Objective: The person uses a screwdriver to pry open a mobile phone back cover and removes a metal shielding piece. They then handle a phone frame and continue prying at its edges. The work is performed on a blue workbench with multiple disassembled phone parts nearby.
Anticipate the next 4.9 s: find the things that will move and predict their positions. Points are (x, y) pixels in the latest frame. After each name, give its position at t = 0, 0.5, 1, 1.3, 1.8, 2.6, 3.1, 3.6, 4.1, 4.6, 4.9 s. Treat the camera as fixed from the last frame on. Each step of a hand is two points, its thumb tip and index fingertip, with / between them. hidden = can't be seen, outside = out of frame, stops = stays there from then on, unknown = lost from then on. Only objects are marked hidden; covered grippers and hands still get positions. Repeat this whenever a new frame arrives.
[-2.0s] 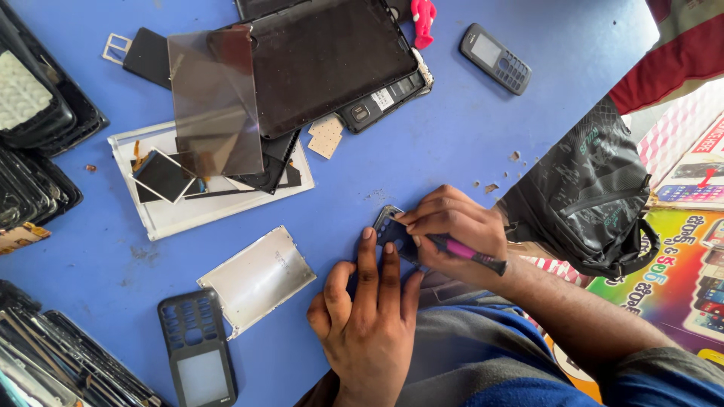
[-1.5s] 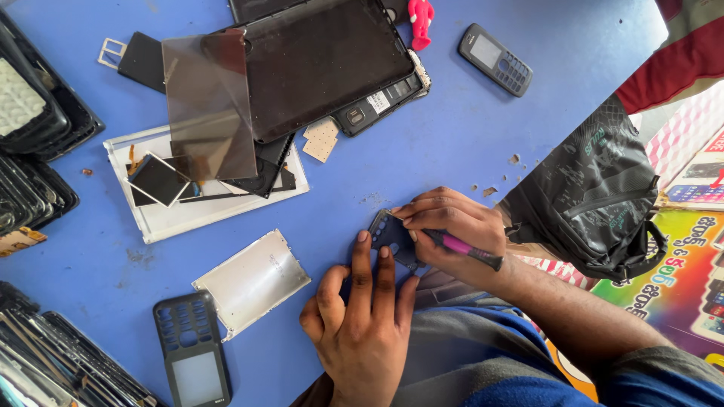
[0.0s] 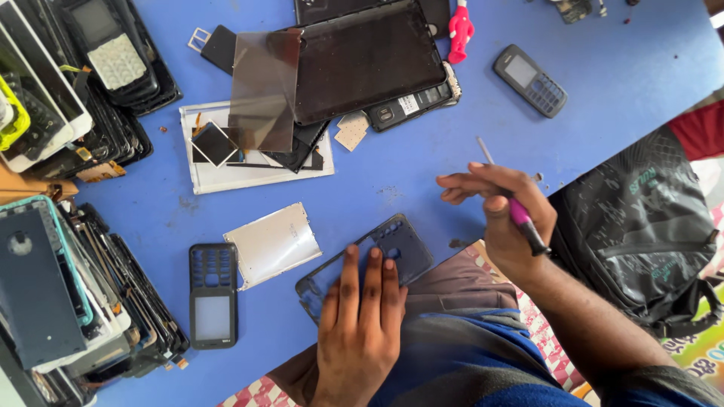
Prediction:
pink and black screwdriver: (516, 208) (553, 158) (548, 146) (550, 141) (525, 129) (531, 137) (542, 148) (477, 230) (464, 226) (459, 233) (451, 223)
dark blue smartphone frame: (364, 269) (401, 244) (393, 247) (371, 267) (331, 293) (341, 306) (371, 270) (364, 264) stops
left hand: (401, 289)/(385, 263) (427, 241)/(414, 227) (397, 230)/(387, 231) (360, 242)/(352, 241) (329, 274)/(314, 261) (377, 313)/(374, 292) (437, 290)/(396, 257) (427, 272)/(397, 237) (413, 259)/(388, 237) (415, 260)/(396, 230) (418, 258)/(399, 230)
right hand: (494, 205)/(477, 171) (530, 147)/(507, 131) (520, 127)/(496, 124) (526, 135)/(510, 114) (501, 119)/(505, 92) (512, 122)/(501, 105) (547, 144)/(501, 117) (442, 234)/(444, 215) (428, 225)/(427, 212) (428, 223)/(423, 213) (418, 212)/(416, 207)

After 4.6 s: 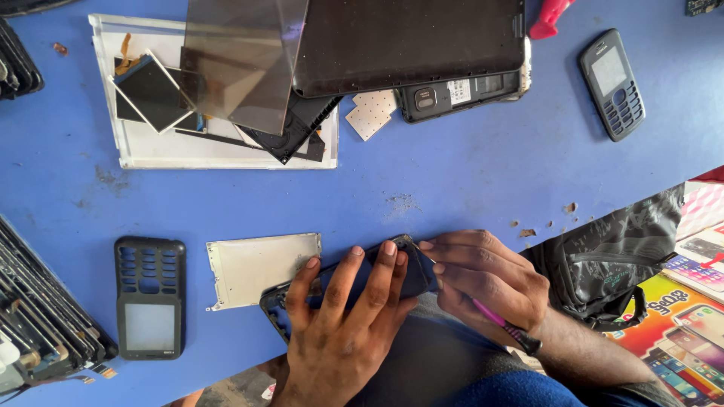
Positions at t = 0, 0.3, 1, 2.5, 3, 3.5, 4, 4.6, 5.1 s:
pink and black screwdriver: (484, 308) (478, 290) (499, 299) (489, 296) (489, 295) (491, 295) (492, 292) (492, 292) (483, 295)
right hand: (442, 265)/(446, 265) (434, 249)/(439, 254) (450, 262)/(458, 263) (442, 248)/(450, 256) (425, 260)/(447, 257) (438, 253)/(452, 258) (434, 256)/(448, 255) (440, 254)/(450, 254) (432, 254)/(447, 258)

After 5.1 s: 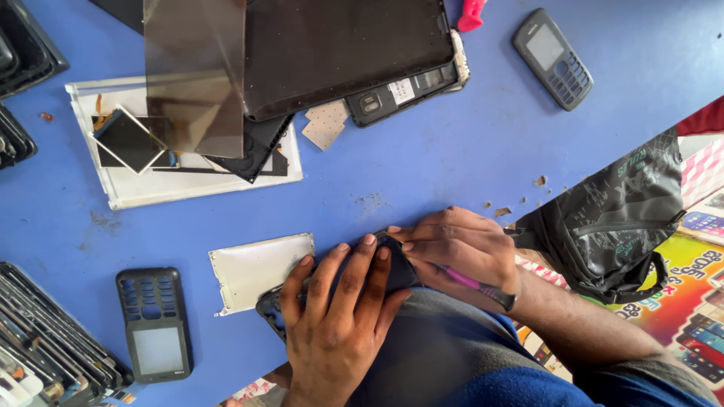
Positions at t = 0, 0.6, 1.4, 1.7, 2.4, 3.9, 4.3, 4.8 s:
pink and black screwdriver: (458, 276) (459, 266) (461, 258) (464, 259) (458, 259) (505, 237) (537, 237) (506, 296)
dark blue smartphone frame: (337, 286) (335, 284) (333, 284) (336, 283) (335, 281) (334, 291) (321, 303) (292, 284)
left hand: (408, 287)/(380, 252) (407, 291)/(380, 253) (408, 288)/(380, 252) (406, 288)/(380, 251) (405, 288)/(379, 250) (415, 316)/(393, 281) (386, 338)/(372, 315) (342, 389)/(321, 383)
right hand: (406, 246)/(417, 246) (407, 250)/(415, 242) (409, 254)/(412, 242) (408, 253)/(413, 242) (406, 252)/(409, 242) (465, 268)/(459, 222) (517, 231)/(495, 191) (456, 277)/(482, 234)

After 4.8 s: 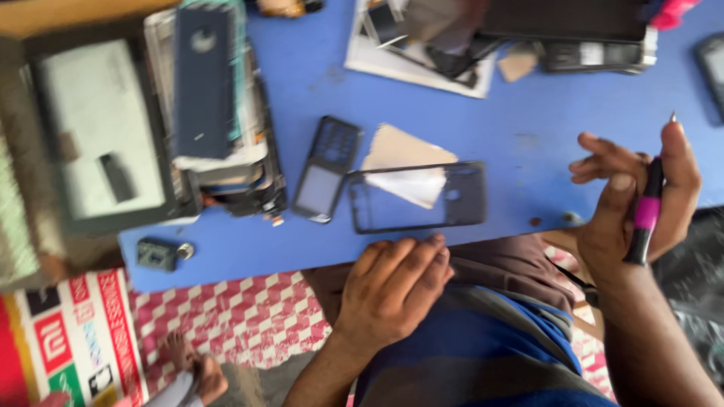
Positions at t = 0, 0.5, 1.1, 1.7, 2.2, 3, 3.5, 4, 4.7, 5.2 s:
pink and black screwdriver: (649, 203) (480, 201) (345, 118) (289, 63) stops
dark blue smartphone frame: (417, 197) (417, 197) (392, 226) (349, 242) (330, 221) (331, 202) (318, 197) (315, 193) stops
thin silver metal plate: (407, 165) (407, 165) (407, 165) (403, 174) (424, 214) (516, 123) (508, 112) (510, 121) (505, 143) (479, 113)
left hand: (450, 269)/(437, 252) (377, 293)/(363, 295) (375, 261)/(357, 249) (337, 273)/(317, 262) (327, 256)/(300, 255) (347, 242)/(324, 236) (425, 213)/(410, 161) (431, 209)/(417, 154) stops
right hand: (608, 176)/(645, 143) (488, 185)/(467, 154) (369, 132)/(316, 90) (388, 223)/(395, 175) (417, 256)/(423, 219) (575, 147)/(562, 142) (570, 106)/(539, 89) (569, 106)/(539, 92) (553, 120)/(527, 115) (529, 93)/(498, 87)

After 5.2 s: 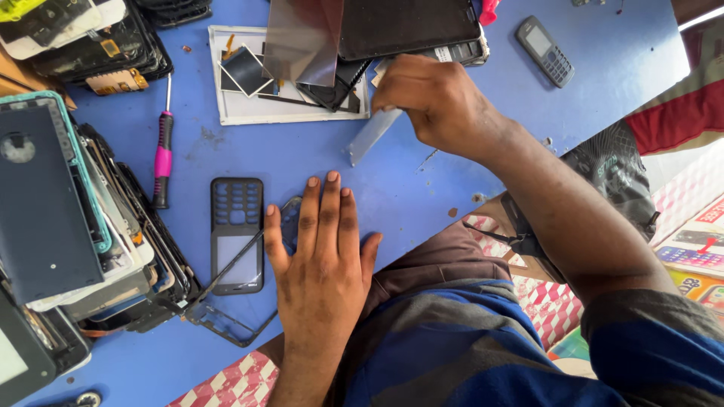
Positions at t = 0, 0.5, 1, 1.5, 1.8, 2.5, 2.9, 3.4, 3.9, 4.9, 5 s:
dark blue smartphone frame: (251, 271) (255, 270) (253, 271) (255, 270) (252, 271) (254, 270) (257, 269) (259, 274) (266, 274) stops
thin silver metal plate: (374, 132) (383, 121) (450, 149) (451, 138) (454, 92) (414, 108) (399, 105) (425, 126) (425, 140) (515, 108) (522, 96)
white rectangular backlight tray: (290, 76) (290, 76) (290, 76) (290, 76) (290, 76) (290, 76) (290, 76) (313, 119) (299, 57) (306, 46) (306, 46)
tinted translucent film sheet: (303, 36) (303, 36) (303, 36) (303, 36) (303, 36) (303, 36) (303, 36) (308, 26) outside outside outside
small white-edged LCD screen: (246, 71) (246, 71) (246, 71) (246, 71) (246, 71) (246, 71) (246, 71) (270, 106) (251, 40) (263, 28) (263, 28)
black plastic phone panel: (334, 84) (334, 84) (334, 84) (334, 84) (334, 84) (334, 84) (334, 84) (363, 110) (341, 66) (344, 57) (344, 57)
black tablet back cover: (407, 24) (407, 24) (407, 24) (407, 24) (407, 24) (407, 24) (407, 24) (415, 7) outside stops
black phone body with white label: (443, 53) (443, 53) (443, 53) (443, 53) (443, 53) (443, 53) (443, 53) (443, 53) (450, 55) (458, 58) (458, 58)
small perforated metal shield: (379, 75) (379, 75) (379, 75) (379, 75) (379, 75) (379, 75) (379, 75) (402, 83) (388, 60) (395, 57) (395, 57)
left hand: (378, 235)/(342, 194) (373, 234)/(346, 194) (370, 232)/(351, 192) (375, 231)/(351, 194) (374, 232)/(347, 196) (374, 233)/(348, 194) (377, 236)/(351, 196) (378, 235)/(351, 197) (378, 173)/(341, 125) (417, 229)/(387, 191) (413, 232)/(380, 196)
right hand: (409, 102)/(383, 107) (415, 96)/(400, 97) (495, 134)/(468, 131) (497, 133)/(474, 116) (501, 91)/(486, 74) (468, 105)/(432, 84) (442, 96)/(414, 82) (459, 106)/(439, 105) (464, 118)/(438, 115) (560, 118)/(543, 95) (557, 96)/(549, 78)

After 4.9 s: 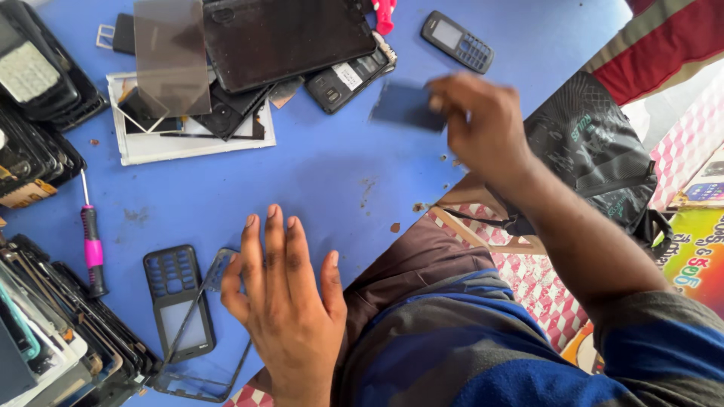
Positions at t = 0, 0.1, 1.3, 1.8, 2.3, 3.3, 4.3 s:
thin silver metal plate: (409, 105) (414, 91) (302, 148) (333, 190) (374, 144) (338, 161) (364, 213)
left hand: (329, 250)/(290, 222) (326, 255)/(284, 228) (264, 272)/(223, 258) (270, 270)/(219, 255) (276, 266)/(177, 258) (294, 273)/(213, 257) (274, 268)/(206, 261)
right hand: (456, 101)/(429, 86) (448, 81)/(431, 68) (335, 117)/(307, 122) (365, 151)/(335, 164) (417, 121)/(391, 123) (369, 131)/(346, 132) (380, 184)/(357, 197)

